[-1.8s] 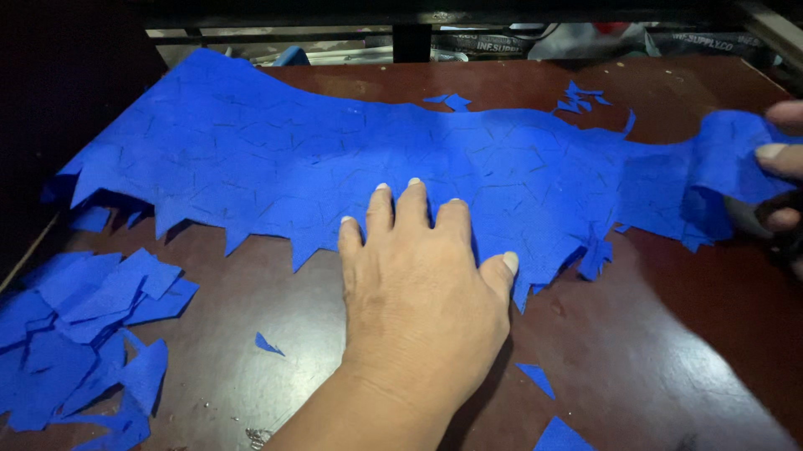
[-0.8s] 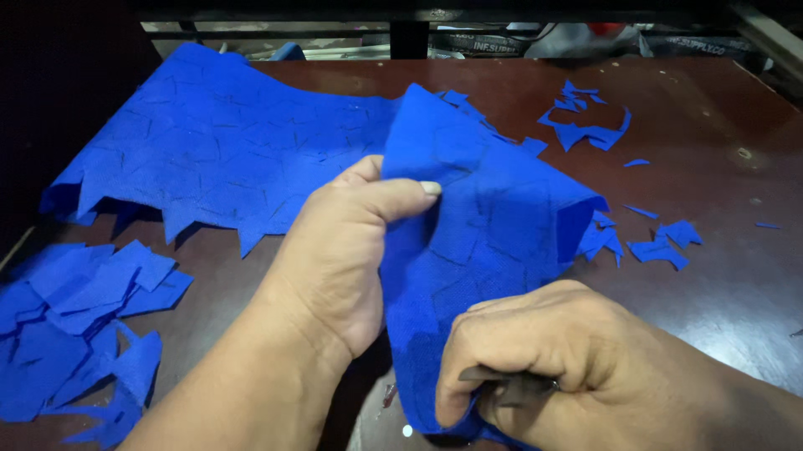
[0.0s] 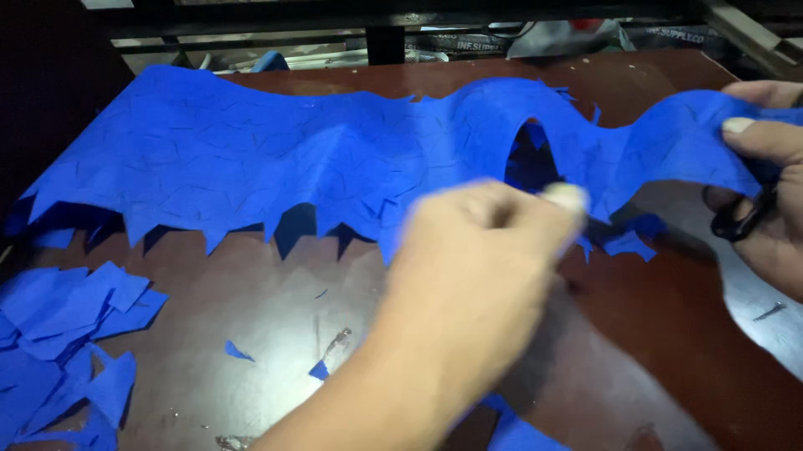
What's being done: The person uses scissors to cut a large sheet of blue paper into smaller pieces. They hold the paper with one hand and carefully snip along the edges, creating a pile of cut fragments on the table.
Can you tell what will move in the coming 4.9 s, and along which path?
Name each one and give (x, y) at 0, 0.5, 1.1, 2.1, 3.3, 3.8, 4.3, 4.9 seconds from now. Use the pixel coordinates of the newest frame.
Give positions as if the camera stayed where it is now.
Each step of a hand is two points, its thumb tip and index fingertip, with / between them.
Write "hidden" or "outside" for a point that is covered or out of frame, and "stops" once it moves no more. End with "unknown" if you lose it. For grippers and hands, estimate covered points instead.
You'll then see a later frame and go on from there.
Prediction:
large blue sheet: (364, 157) (397, 185) (383, 162) (319, 163) (317, 161) (300, 146) (305, 154) (297, 157)
black thread snips: (747, 213) (787, 171) (742, 110) (603, 229) (634, 190) (638, 238) (637, 317) (576, 271)
left hand: (574, 191)/(563, 254) (658, 131)/(666, 226) (649, 94)/(654, 155) (442, 115)/(478, 147) (516, 132)/(533, 179) (490, 180)/(497, 232) (478, 178)/(465, 210) (474, 180)/(459, 197)
right hand: (723, 136)/(728, 103) (758, 87)/(763, 66) (644, 112)/(676, 109) (612, 165)/(553, 177) (586, 167)/(611, 159) (631, 185)/(609, 242) (626, 268)/(567, 270) (556, 211)/(507, 240)

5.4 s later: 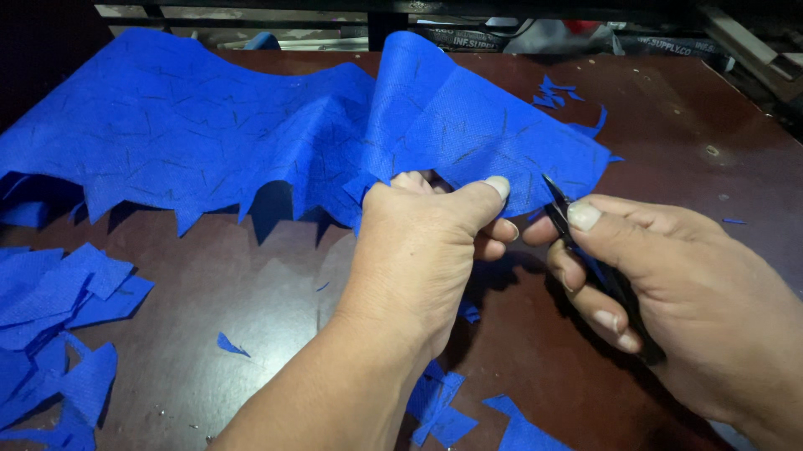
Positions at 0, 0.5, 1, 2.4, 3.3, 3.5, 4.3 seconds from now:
black thread snips: (600, 269) (601, 267) (604, 262) (598, 251) (596, 253) (594, 254) (588, 174)
left hand: (504, 178)/(480, 193) (505, 176)/(476, 195) (510, 181)/(484, 198) (519, 187)/(502, 199) (526, 200)/(499, 210) (525, 197)/(494, 213) (484, 161)/(471, 185)
right hand: (575, 210)/(526, 241) (572, 206)/(530, 234) (574, 205)/(535, 236) (566, 193)/(573, 273) (562, 194)/(572, 269) (564, 198)/(574, 269) (532, 177)/(543, 180)

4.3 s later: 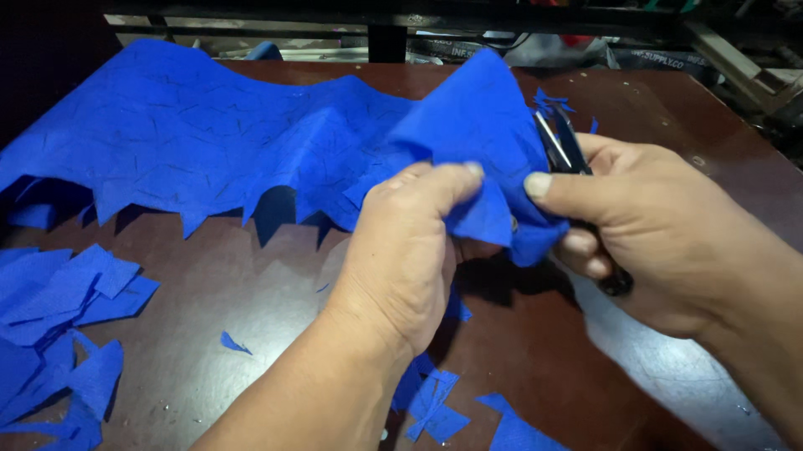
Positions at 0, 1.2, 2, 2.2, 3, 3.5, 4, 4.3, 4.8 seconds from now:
large blue sheet: (314, 148) (309, 154) (295, 150) (290, 151) (296, 153) (289, 148) stops
black thread snips: (577, 182) (615, 226) (589, 207) (589, 210) (599, 205) (600, 204) (597, 191) (596, 192) (589, 182)
left hand: (479, 169)/(467, 192) (470, 159)/(458, 166) (493, 171)/(515, 181) (497, 179)/(518, 193) (499, 186)/(472, 216) (494, 168)/(466, 206) (472, 156)/(427, 201) (485, 165)/(461, 198) (500, 169)/(470, 167)
right hand: (525, 185)/(535, 188) (571, 169)/(525, 206) (538, 157)/(531, 223) (547, 162)/(533, 224) (558, 164)/(540, 221) (548, 163)/(544, 234) (545, 140)/(533, 209) (541, 150)/(536, 214) (543, 141)/(546, 206)

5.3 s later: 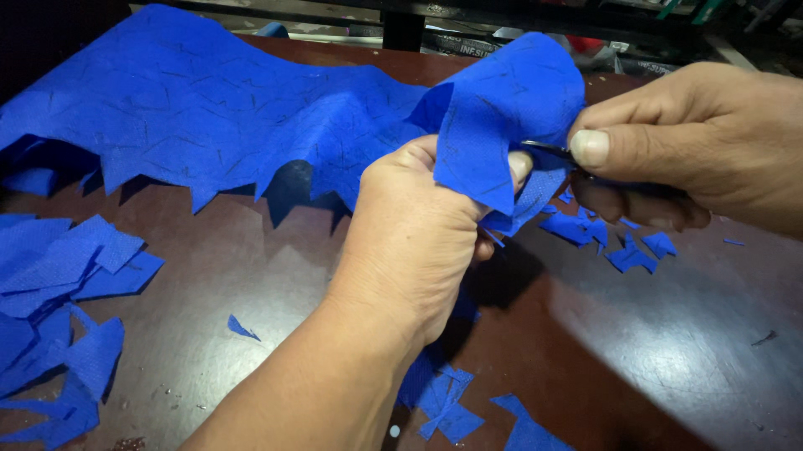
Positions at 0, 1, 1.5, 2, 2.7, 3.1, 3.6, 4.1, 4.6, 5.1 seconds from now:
large blue sheet: (314, 128) (309, 129) (310, 131) (390, 155) (338, 146) (328, 146) (322, 143) stops
black thread snips: (609, 179) (603, 163) (569, 149) (777, 308) (669, 203) (666, 194) (656, 174) (662, 194) (649, 203) (617, 238)
small blue paper piece: hidden hidden hidden hidden hidden hidden hidden hidden (586, 221) (510, 183)
left hand: (523, 158)/(489, 174) (534, 159)/(490, 173) (541, 162)/(506, 169) (775, 332)/(705, 315) (560, 173)/(540, 161) (552, 186)/(568, 151) (578, 155)/(566, 136) (593, 170)/(587, 127) (577, 174)/(576, 124) (499, 161)/(491, 148)
right hand: (563, 142)/(608, 219) (565, 137)/(558, 195) (571, 137)/(556, 167) (678, 148)/(652, 216) (659, 137)/(600, 163) (625, 143)/(619, 219) (619, 146)/(602, 211) (605, 161)/(573, 207) (583, 168)/(579, 226) (586, 193)/(560, 198)

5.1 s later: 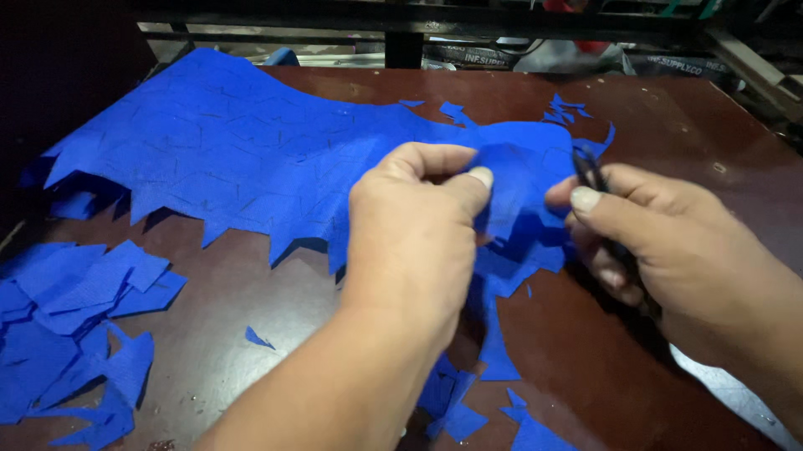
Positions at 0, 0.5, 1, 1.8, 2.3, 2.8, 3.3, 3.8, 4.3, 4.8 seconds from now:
black thread snips: (611, 238) (585, 167) (578, 202) (549, 212) (547, 214) (546, 214) (547, 216) (556, 217) stops
small blue paper piece: (499, 190) (479, 187) (470, 156) (486, 167) (488, 175) (491, 180) (496, 184) (495, 174) stops
left hand: (487, 170)/(480, 159) (473, 184)/(460, 160) (460, 153)/(446, 117) (474, 144)/(454, 175) (480, 153)/(466, 177) (487, 158)/(465, 177) (492, 170)/(470, 186) (481, 186)/(485, 150) (466, 131)/(463, 164) (486, 178)/(461, 171)
right hand: (577, 196)/(554, 201) (544, 173)/(539, 157) (579, 157)/(552, 150) (536, 167)/(510, 195) (526, 166)/(514, 205) (526, 171)/(538, 224) (525, 173)/(541, 225) (536, 170)/(542, 208) (541, 162)/(546, 207) (539, 164)/(541, 206)

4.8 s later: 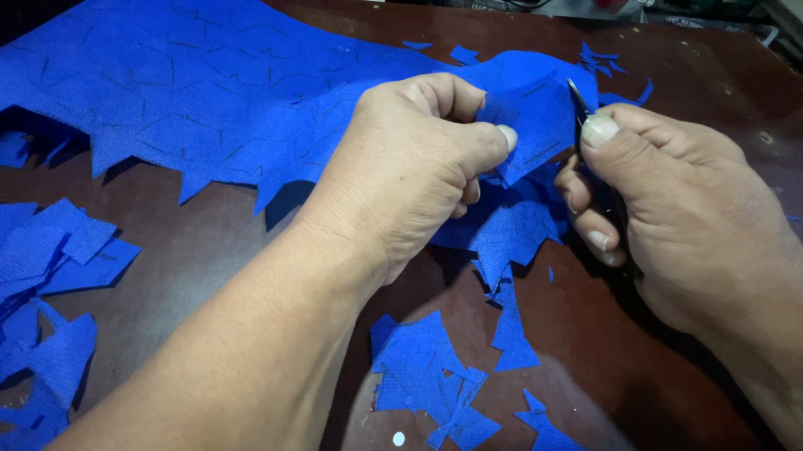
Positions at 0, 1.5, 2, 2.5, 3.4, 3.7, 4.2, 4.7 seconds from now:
black thread snips: (598, 185) (601, 193) (593, 194) (586, 198) stops
small blue paper piece: (529, 128) (519, 109) (495, 101) (497, 106) (510, 112) (487, 98) (489, 89) (495, 87)
left hand: (513, 136)/(483, 126) (503, 95)/(494, 114) (477, 86)/(473, 104) (489, 93)/(482, 111) (508, 118)/(500, 117) (470, 121)/(486, 85) (486, 100)/(468, 104) (476, 82)/(472, 108)
right hand: (581, 120)/(577, 175) (559, 141)/(561, 170) (575, 124)/(527, 173) (562, 126)/(534, 182) (562, 127)/(537, 178) (575, 125)/(528, 174) (556, 134)/(516, 193) (562, 133)/(519, 188)

